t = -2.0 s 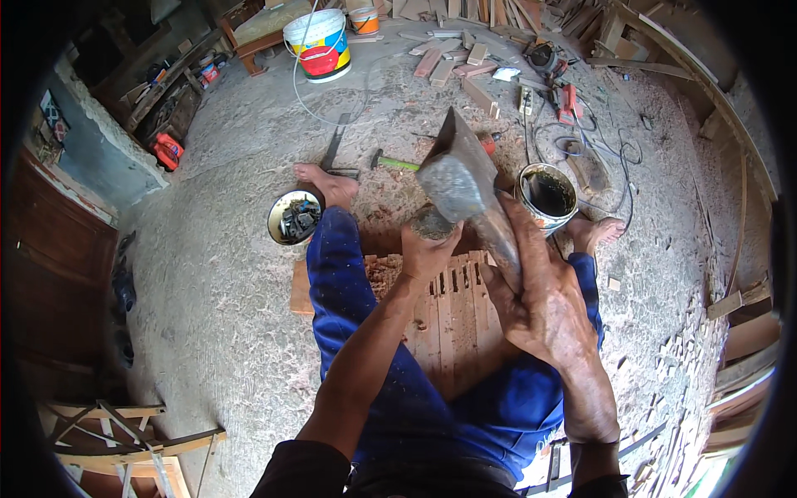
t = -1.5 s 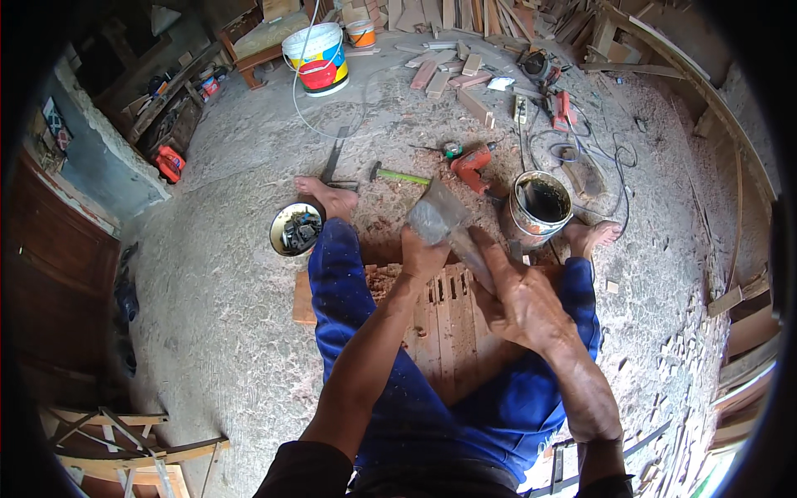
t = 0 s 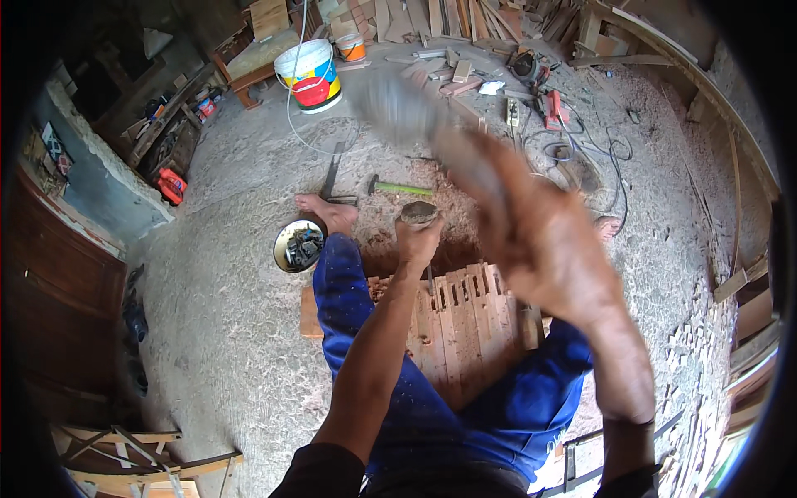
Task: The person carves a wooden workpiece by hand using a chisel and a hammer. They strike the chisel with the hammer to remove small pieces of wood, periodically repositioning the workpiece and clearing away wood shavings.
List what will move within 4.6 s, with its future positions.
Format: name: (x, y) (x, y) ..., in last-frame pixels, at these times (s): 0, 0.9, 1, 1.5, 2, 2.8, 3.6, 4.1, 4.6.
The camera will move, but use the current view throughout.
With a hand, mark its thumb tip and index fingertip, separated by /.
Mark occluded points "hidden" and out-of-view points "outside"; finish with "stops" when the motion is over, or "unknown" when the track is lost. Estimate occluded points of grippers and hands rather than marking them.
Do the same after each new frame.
wooden-handled hatchet (hammer): (442, 139) (516, 50) (432, 172) (571, 30) (432, 205) (546, 44) (547, 38) (425, 176) (485, 282)
right hand: (497, 220)/(477, 141) (494, 102)/(498, 14) (487, 220)/(470, 168) (511, 75)/(527, 11) (491, 272)/(468, 200) (517, 114)/(513, 15) (484, 109)/(505, 57) (460, 226)/(448, 179) (481, 318)/(491, 287)

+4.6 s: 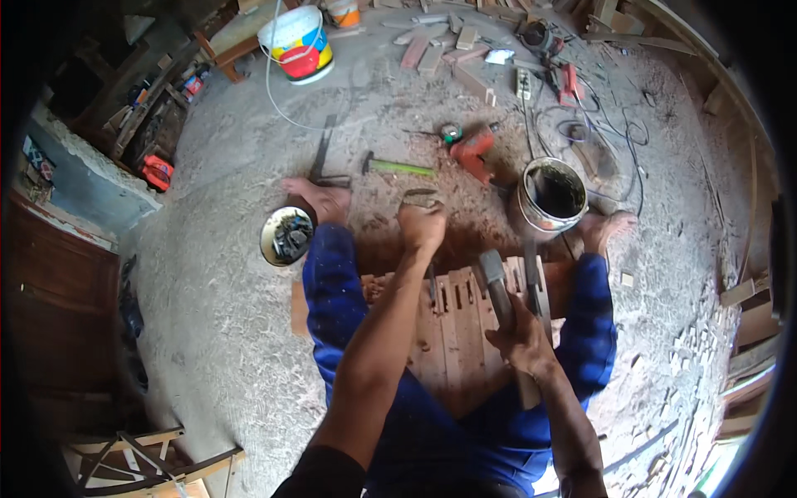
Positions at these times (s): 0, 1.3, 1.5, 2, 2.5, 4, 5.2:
wooden-handled hatchet (hammer): (497, 289) (504, 315) (505, 316) (504, 315) (505, 315) (507, 309) (452, 277)
narrow chisel with round wooden handle: (421, 200) (431, 224) (430, 229) (423, 227) (406, 230) (419, 243) (403, 230)
left hand: (439, 209)/(432, 216) (466, 223)/(452, 232) (463, 228)/(452, 237) (455, 224)/(445, 234) (441, 227)/(434, 231) (450, 238)/(442, 248) (441, 239)/(434, 219)
right hand: (490, 331)/(502, 294) (496, 349)/(496, 324) (497, 349)/(497, 324) (498, 349)/(497, 324) (497, 347)/(498, 324) (486, 352)/(498, 317) (492, 334)/(479, 266)

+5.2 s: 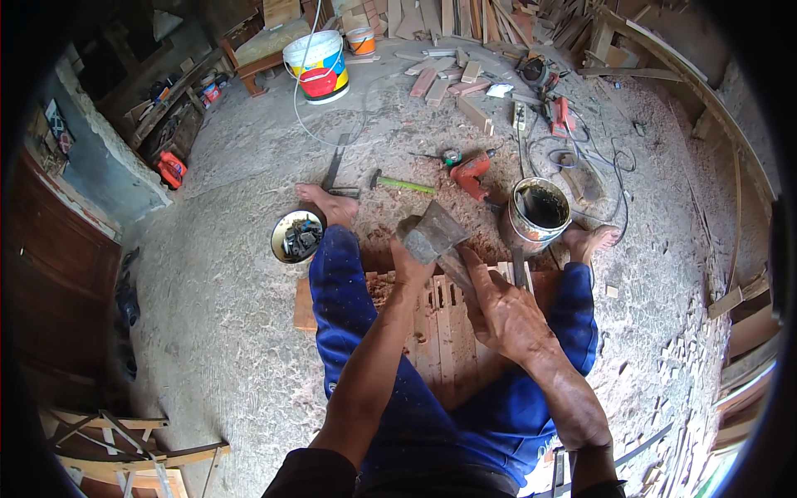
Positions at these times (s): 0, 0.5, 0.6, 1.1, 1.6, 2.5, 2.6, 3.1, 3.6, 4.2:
wooden-handled hatchet (hammer): (451, 259) (443, 240) (438, 253) (500, 136) (520, 81) (532, 101) (449, 258) (716, 105) (490, 201) (462, 265)
narrow chisel with round wooden handle: (408, 229) (417, 235) (419, 236) (428, 241) (427, 229) (428, 235) (429, 237) (433, 242) (414, 218) hidden
left hand: (441, 238)/(435, 222) (447, 241)/(443, 232) (438, 243)/(434, 228) (450, 245)/(445, 240) (448, 229)/(440, 222) (451, 239)/(444, 233) (455, 257)/(446, 241) (452, 238)/(444, 238) (434, 228)/(431, 223) (450, 255)/(445, 241)
right hand: (485, 312)/(474, 249) (494, 292)/(474, 237) (482, 297)/(467, 244) (503, 220)/(514, 139) (528, 189)/(535, 89) (505, 211)/(510, 148) (485, 298)/(474, 258) (600, 102)/(640, 72) (514, 268)/(514, 185) (491, 308)/(481, 250)

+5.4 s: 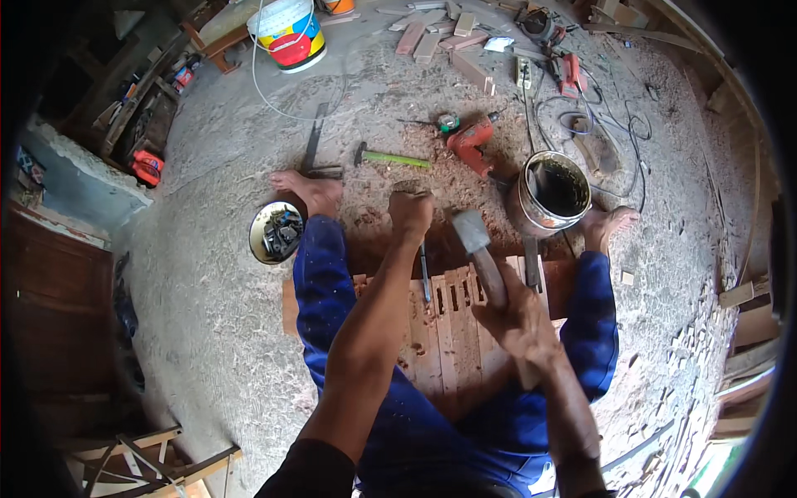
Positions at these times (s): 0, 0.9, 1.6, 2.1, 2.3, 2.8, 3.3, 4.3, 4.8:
wooden-handled hatchet (hammer): (482, 261) (506, 333) (503, 326) (503, 326) (503, 326) (504, 326) (503, 327) (491, 313) (457, 284)
narrow chisel with round wooden handle: (412, 192) (422, 255) (418, 244) (416, 238) (413, 237) (435, 241) (441, 242) (414, 243) (418, 249)
left hand: (428, 198)/(426, 201) (455, 209)/(450, 210) (459, 239)/(443, 245) (452, 236)/(439, 245) (451, 235)/(436, 245) (468, 238)/(457, 245) (477, 239)/(464, 245) (448, 245)/(441, 246) (458, 267)/(453, 249)
right hand: (485, 308)/(496, 259) (495, 368)/(495, 343) (494, 356)/(493, 333) (494, 357)/(493, 334) (494, 357)/(492, 333) (495, 357)/(494, 333) (494, 357)/(493, 333) (488, 363)/(509, 307) (498, 344)/(486, 280)

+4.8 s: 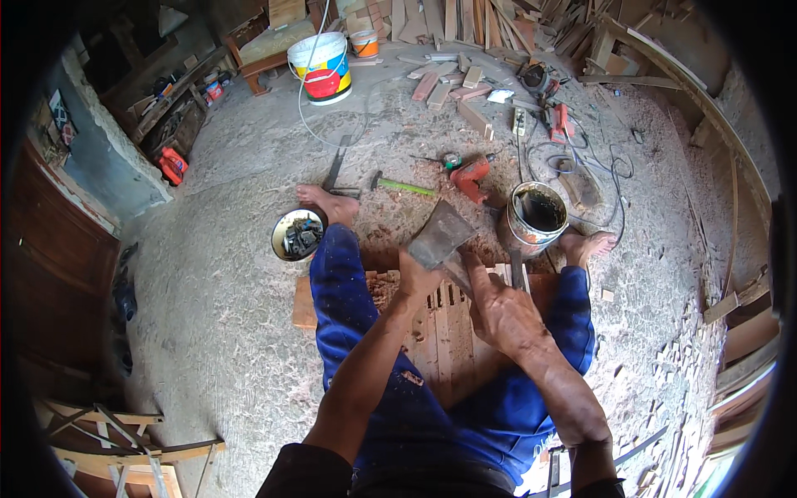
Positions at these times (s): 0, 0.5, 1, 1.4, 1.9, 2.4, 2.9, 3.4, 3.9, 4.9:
wooden-handled hatchet (hammer): (453, 259) (626, 172) (462, 250) (449, 285) (652, 212) (546, 157) (456, 239) (481, 269) (480, 331) (490, 323)
narrow chisel with round wooden handle: (423, 242) (426, 247) (420, 252) (428, 256) (437, 259) (421, 240) (424, 275) (422, 249) (419, 251) (414, 226)
left hand: (454, 257)/(450, 242) (453, 248)/(439, 238) (447, 248)/(442, 247) (427, 282)/(439, 255) (459, 259)/(453, 256) (447, 238)/(440, 239) (439, 239)/(439, 239) (431, 210)/(430, 219) (433, 212)/(430, 218) (443, 237)/(427, 208)
right hand: (486, 311)/(475, 255) (505, 272)/(522, 204) (496, 310)/(496, 240) (479, 325)/(473, 280) (537, 244)/(585, 184) (524, 224)/(562, 146) (484, 283)/(478, 236) (481, 303)/(489, 264) (469, 362)/(473, 343) (483, 348)/(480, 333)

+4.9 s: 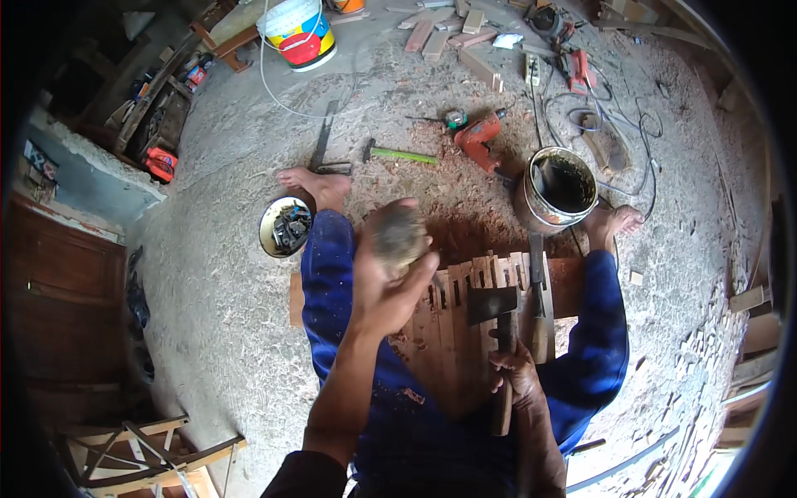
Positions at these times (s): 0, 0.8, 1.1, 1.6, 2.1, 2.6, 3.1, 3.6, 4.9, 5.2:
wooden-handled hatchet (hammer): (504, 326) (505, 323) (504, 323) (496, 221) hidden (677, 209) (456, 240) (501, 285) (506, 328) (506, 328)
narrow chisel with round wooden handle: (397, 239) (406, 212) (406, 212) (424, 218) (428, 234) (425, 246) (424, 267) (419, 227) (399, 203) (405, 201)
left hand: (436, 253)/(414, 212) (437, 207)/(431, 216) (432, 212)/(427, 213) (446, 224)/(441, 211) (451, 234)/(445, 229) (453, 246)/(441, 237) (451, 208)/(443, 192) (431, 181)/(424, 190) (434, 195)/(425, 206) (439, 199)/(431, 198)
right hand: (495, 358)/(493, 335) (496, 354)/(495, 331) (492, 355)/(493, 332) (498, 306)/(515, 224) (535, 283)/(556, 197) (550, 329)/(576, 243) (485, 300)/(480, 238) (494, 332)/(507, 289) (488, 362)/(498, 338) (490, 362)/(497, 339)

